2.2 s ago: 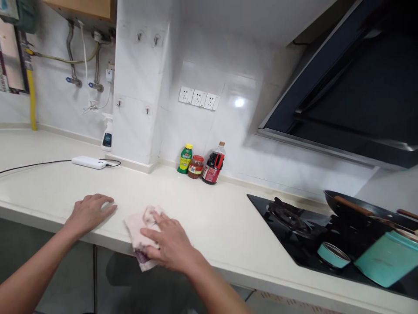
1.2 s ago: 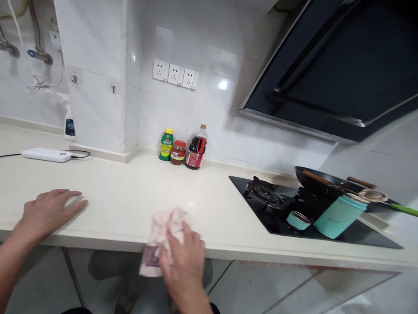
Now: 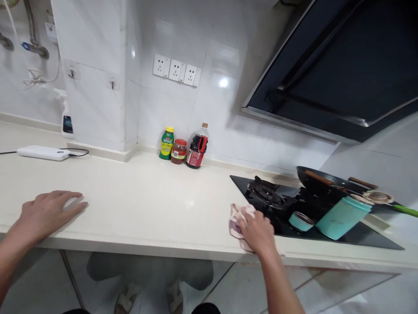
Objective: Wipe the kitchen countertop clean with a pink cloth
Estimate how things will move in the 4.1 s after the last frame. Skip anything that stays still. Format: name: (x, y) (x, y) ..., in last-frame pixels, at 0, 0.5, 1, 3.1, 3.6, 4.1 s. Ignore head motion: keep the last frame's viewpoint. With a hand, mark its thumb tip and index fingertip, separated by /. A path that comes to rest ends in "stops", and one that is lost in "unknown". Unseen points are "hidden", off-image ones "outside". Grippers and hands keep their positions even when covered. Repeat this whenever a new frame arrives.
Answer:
pink cloth: (242, 225) (137, 235) (252, 250) hidden hidden (202, 186)
left hand: (84, 203)/(80, 198) (79, 200)/(76, 196) (80, 199)/(77, 196) (82, 214)/(81, 206) (80, 215)/(80, 208) (82, 209)/(82, 204)
right hand: (241, 220)/(242, 216) (128, 260)/(130, 239) (258, 257)/(255, 248) unknown

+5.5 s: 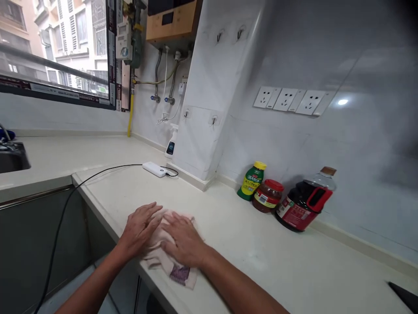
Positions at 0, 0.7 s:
pink cloth: (171, 253) (350, 310)
left hand: (160, 216)/(163, 208) (170, 227)/(170, 219)
right hand: (163, 243)/(159, 221) (334, 296)/(343, 295)

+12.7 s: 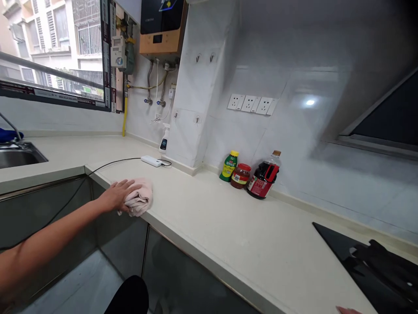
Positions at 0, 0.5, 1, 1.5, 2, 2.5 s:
pink cloth: (137, 197) (181, 224) (270, 281) (213, 247) (189, 211) (305, 272)
left hand: (129, 210)/(142, 189) (167, 244)/(187, 219) outside/(284, 284) (179, 200)/(179, 195) (172, 191)/(172, 186) (180, 203)/(180, 199)

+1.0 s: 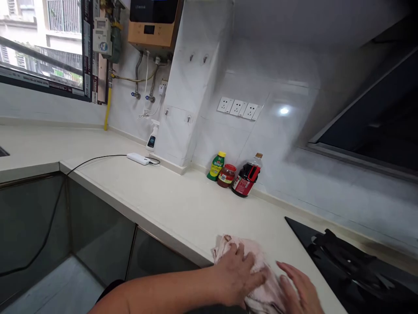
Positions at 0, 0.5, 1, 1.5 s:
pink cloth: (253, 272) (203, 245) (179, 211) (280, 261)
left hand: (252, 310)/(265, 273) (169, 200)/(169, 195) (162, 191)/(162, 186) (170, 204)/(170, 199)
right hand: (272, 281)/(267, 267) (193, 246)/(196, 229) (169, 204)/(171, 196) (270, 248)/(273, 241)

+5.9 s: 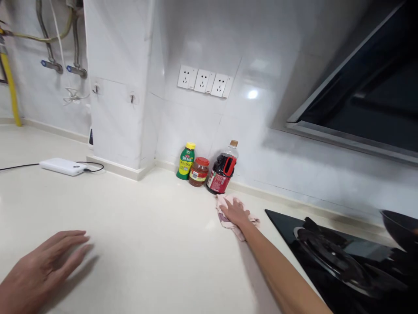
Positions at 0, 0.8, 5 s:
pink cloth: (231, 215) (257, 251) outside
right hand: (220, 205)/(224, 198) (248, 238)/(245, 227) outside

